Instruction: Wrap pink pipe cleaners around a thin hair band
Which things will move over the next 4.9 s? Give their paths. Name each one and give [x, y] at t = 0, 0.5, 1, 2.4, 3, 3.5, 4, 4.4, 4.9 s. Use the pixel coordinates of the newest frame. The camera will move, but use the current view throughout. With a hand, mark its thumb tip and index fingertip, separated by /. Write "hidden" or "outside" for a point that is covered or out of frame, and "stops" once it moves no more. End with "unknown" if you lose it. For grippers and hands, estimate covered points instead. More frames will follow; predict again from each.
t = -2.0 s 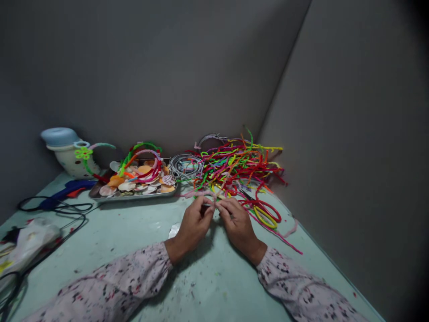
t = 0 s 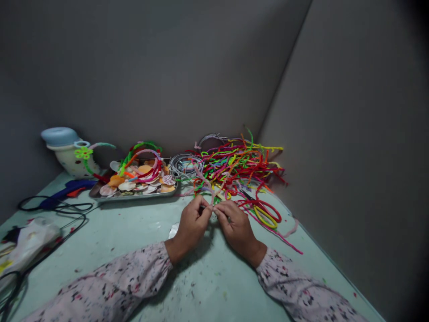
pink pipe cleaner: [207, 183] [214, 182] [215, 185] [205, 193] [205, 194] [203, 195] [203, 195] [205, 191] [205, 197]
left hand: [210, 205]/[209, 211] [213, 208]/[215, 202] [212, 207]/[217, 203] [214, 205]/[216, 205] [214, 205]/[217, 204] [213, 205]/[215, 208] [213, 205]/[215, 207] [210, 204]/[207, 192] [214, 202]/[216, 204]
right hand: [218, 211]/[212, 210] [221, 206]/[215, 205] [221, 207]/[215, 205] [220, 207]/[214, 206] [221, 207]/[214, 206] [220, 207]/[214, 207] [220, 207]/[214, 206] [226, 201]/[220, 200] [221, 206]/[215, 203]

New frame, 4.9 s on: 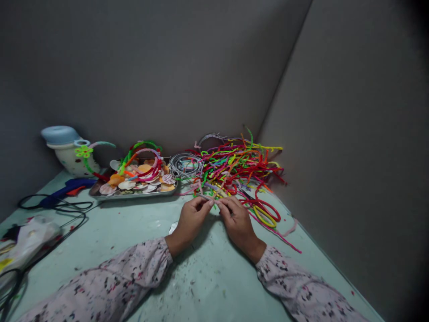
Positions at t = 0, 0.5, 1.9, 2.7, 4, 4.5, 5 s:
thin hair band: [216, 188] [216, 188] [218, 188] [218, 187] [220, 193] [223, 195] [224, 192]
pink pipe cleaner: [204, 196] [204, 197] [206, 199] [207, 200] [204, 196] [209, 203] [218, 208]
left hand: [214, 201]/[216, 203] [214, 201]/[214, 207] [217, 203]/[215, 213] [217, 203]/[214, 215] [210, 197]/[210, 207] [216, 203]/[219, 209] [218, 207]/[220, 212]
right hand: [221, 204]/[214, 202] [220, 205]/[214, 203] [220, 207]/[214, 205] [221, 207]/[215, 205] [227, 202]/[227, 203] [222, 204]/[219, 211] [223, 203]/[222, 211]

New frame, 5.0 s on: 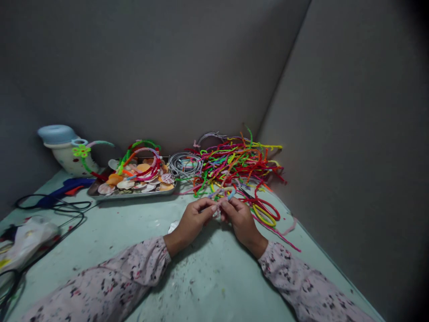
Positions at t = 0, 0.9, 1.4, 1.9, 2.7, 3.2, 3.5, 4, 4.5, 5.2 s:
thin hair band: [223, 191] [223, 190] [222, 189] [223, 190] [215, 193] [220, 194] [217, 196] [212, 198] stops
pink pipe cleaner: [217, 207] [218, 207] [218, 207] [217, 204] [215, 204] [208, 206] [200, 206] [194, 212] [195, 217] [195, 217]
left hand: [218, 206]/[219, 211] [218, 206]/[219, 213] [218, 206]/[222, 213] [215, 203]/[217, 213] [208, 200]/[208, 189] [223, 222]/[228, 217] [215, 208]/[221, 201] [209, 201]/[210, 188] [213, 202]/[212, 200] [213, 203]/[213, 201]
right hand: [223, 202]/[221, 210] [224, 200]/[221, 206] [224, 199]/[221, 207] [232, 193]/[226, 202] [226, 200]/[222, 197] [231, 196]/[229, 195] [227, 199]/[224, 198] [222, 202]/[219, 201] stops

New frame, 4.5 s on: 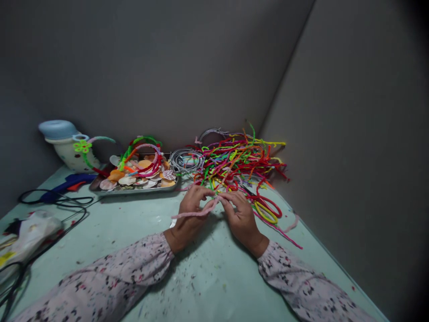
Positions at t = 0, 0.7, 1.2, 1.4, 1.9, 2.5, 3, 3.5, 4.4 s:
pink pipe cleaner: [196, 214] [196, 213] [197, 212] [197, 210] [197, 204] [197, 196] [198, 191] [199, 189] [199, 187]

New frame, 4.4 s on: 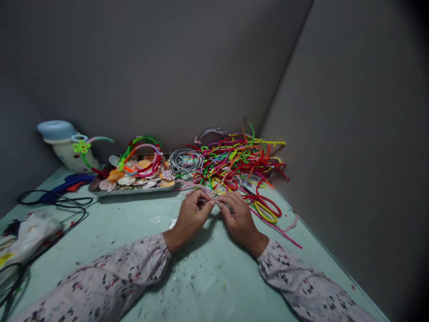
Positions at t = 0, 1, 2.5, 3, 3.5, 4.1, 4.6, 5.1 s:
pink pipe cleaner: [198, 187] [199, 187] [202, 185] [201, 186] [203, 186] [203, 185] [205, 184] [207, 183]

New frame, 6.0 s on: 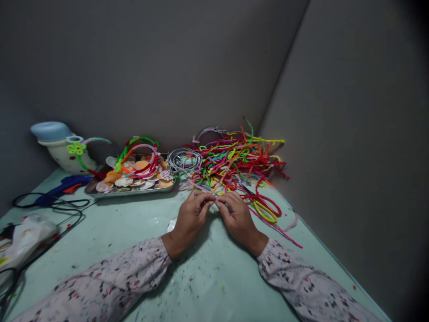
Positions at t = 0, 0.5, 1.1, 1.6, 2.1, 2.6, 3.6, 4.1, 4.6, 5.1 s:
pink pipe cleaner: [202, 188] [201, 189] [199, 190] [200, 191] [201, 193] [209, 202] [209, 203] [209, 203] [210, 199] [207, 192]
right hand: [219, 203]/[214, 203] [218, 203]/[213, 203] [217, 203]/[213, 203] [217, 202]/[213, 202] [217, 203]/[213, 202] [217, 203]/[213, 203] [217, 204]/[213, 203] [217, 203]/[212, 203] [219, 201]/[215, 201] [227, 194]/[223, 193]

